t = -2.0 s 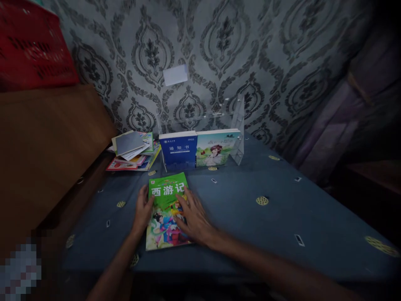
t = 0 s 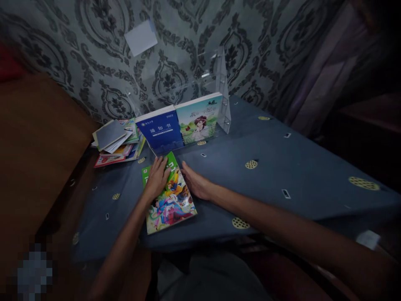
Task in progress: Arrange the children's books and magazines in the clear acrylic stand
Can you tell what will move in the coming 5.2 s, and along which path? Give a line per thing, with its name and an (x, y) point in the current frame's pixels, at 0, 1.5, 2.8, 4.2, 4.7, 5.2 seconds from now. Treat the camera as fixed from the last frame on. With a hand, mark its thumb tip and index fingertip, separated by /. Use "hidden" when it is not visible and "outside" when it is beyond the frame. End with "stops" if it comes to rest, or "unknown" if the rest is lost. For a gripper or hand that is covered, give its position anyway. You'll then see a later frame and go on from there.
green Journey to the West book: (168, 194) (198, 140) (208, 103) (210, 105) (210, 105) (221, 85)
left hand: (170, 168)/(169, 159) (176, 145)/(176, 140) (190, 110)/(187, 109) (191, 88)/(189, 87) (191, 90)/(189, 94) unknown
right hand: (180, 161)/(165, 169) (225, 142)/(214, 137) (230, 102)/(220, 94) (225, 98)/(220, 98) (228, 91)/(224, 94) (244, 64)/(242, 68)

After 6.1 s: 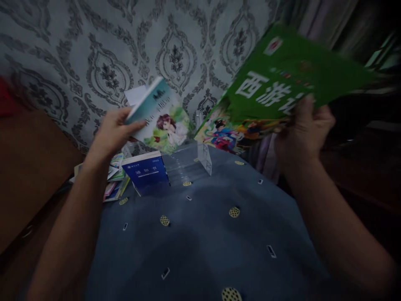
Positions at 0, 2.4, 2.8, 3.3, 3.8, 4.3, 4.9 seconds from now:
green Journey to the West book: (271, 96) (185, 159) (186, 160) (183, 146) (186, 159) (192, 145) (212, 135)
teal book with girl in a meadow: (160, 119) (152, 124) (178, 105) (201, 161) (179, 198) (171, 181) (170, 227)
left hand: (146, 124)/(146, 122) (127, 137)/(119, 139) (149, 122)/(140, 125) (179, 164)/(179, 168) (162, 199)/(161, 203) (159, 179)/(159, 181) (156, 198)/(156, 197)
right hand: (304, 93)/(292, 95) (192, 145)/(192, 145) (197, 145)/(197, 141) (201, 150)/(203, 144) (191, 147)/(194, 148) (201, 136)/(205, 134) (225, 124)/(229, 124)

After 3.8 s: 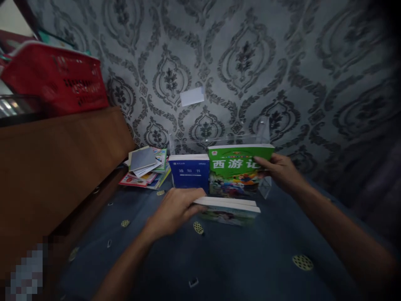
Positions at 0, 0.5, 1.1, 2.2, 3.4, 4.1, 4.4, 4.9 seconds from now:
green Journey to the West book: (238, 171) (253, 156) (293, 150) (242, 116) (191, 142) stops
teal book with girl in a meadow: (227, 212) (220, 191) (205, 238) stops
left hand: (207, 206)/(204, 209) (205, 185)/(203, 186) (196, 202)/(193, 201) (178, 164)/(179, 157) (180, 164)/(179, 157) (179, 144)/(178, 145) (179, 144)/(177, 146) (177, 144)/(174, 149)
right hand: (250, 159)/(251, 160) (274, 149)/(277, 147) (327, 138)/(330, 139) (265, 100)/(269, 100) (201, 135)/(202, 136) (206, 134)/(208, 137) (223, 148)/(226, 152) (214, 158)/(214, 161)

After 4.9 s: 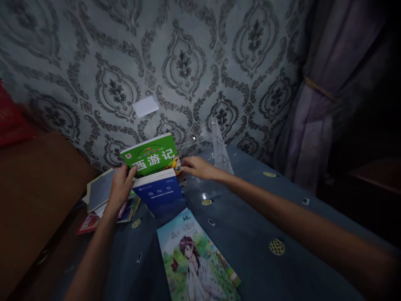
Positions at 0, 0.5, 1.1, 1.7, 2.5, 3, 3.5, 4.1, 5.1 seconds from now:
teal book with girl in a meadow: (193, 261) (193, 261) (193, 261) (193, 261) (193, 261) (193, 261) (193, 261) (193, 261) (180, 291)
light blue book with girl in a blue dress: (232, 277) (232, 277) (232, 277) (232, 277) (232, 277) hidden hidden hidden (199, 250)
grey notebook: (100, 190) (100, 190) (100, 190) (100, 190) (103, 189) (99, 187) (107, 211) (141, 273) outside
left hand: (137, 166)/(136, 171) (135, 167)/(136, 170) (134, 171)/(135, 178) (129, 178)/(135, 179) (111, 201)/(103, 194) (102, 202)/(103, 201) (99, 246)/(111, 225) outside/(143, 294) (166, 252)/(159, 239)
right hand: (181, 169)/(182, 171) (182, 173)/(180, 175) (183, 176)/(179, 177) (182, 178)/(179, 176) (191, 237)/(187, 221) (192, 243)/(188, 227) (193, 243)/(188, 227) (199, 237)/(191, 229) (197, 266)/(186, 250)

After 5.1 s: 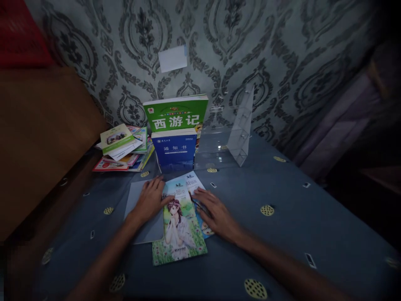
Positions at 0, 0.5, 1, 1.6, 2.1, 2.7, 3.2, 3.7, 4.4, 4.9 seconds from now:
teal book with girl in a meadow: (177, 222) (176, 224) (177, 241) (172, 236) (169, 230) stops
light blue book with girl in a blue dress: (199, 201) (198, 203) (198, 209) (210, 203) (202, 207) stops
left hand: (172, 195)/(166, 186) (160, 198)/(156, 189) (167, 200)/(158, 200) (183, 207)/(188, 197) (187, 205)/(190, 194) (195, 190)/(192, 177) (189, 190)/(191, 181) (132, 157)/(128, 142) (119, 150)/(119, 151) (106, 137)/(107, 142)
right hand: (198, 208)/(190, 197) (198, 199)/(196, 184) (192, 193)/(200, 196) (181, 210)/(180, 190) (210, 200)/(212, 184) (212, 201)/(211, 186) (208, 202)/(206, 189) (199, 204)/(194, 192) (159, 186)/(153, 177) (125, 137)/(132, 137)

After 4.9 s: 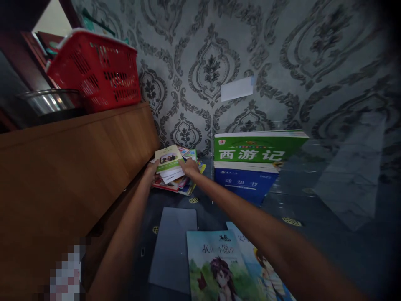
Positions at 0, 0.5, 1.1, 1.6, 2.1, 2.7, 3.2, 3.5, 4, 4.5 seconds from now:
pale green book with white booklet: (170, 161) (170, 169) (179, 223) (183, 230) stops
pink hidden-picture puzzle book: hidden (163, 158) (163, 158) (171, 156) (186, 208) (236, 274) outside (399, 182) (397, 177) (368, 196)
left hand: (162, 157)/(161, 161) (164, 172)/(161, 171) (162, 209)/(164, 206) (161, 167)/(167, 162) (193, 244)/(200, 231) (182, 218)/(180, 204) (322, 186)/(322, 191) (312, 176)/(316, 179) (312, 176)/(317, 174) (297, 185)/(296, 182)
right hand: (179, 160)/(184, 160) (177, 174)/(179, 174) (184, 221)/(187, 216) (203, 230)/(200, 223) (196, 199)/(193, 200) (231, 242)/(221, 229) outside outside/(388, 178) outside/(385, 175) (377, 194)/(367, 177)

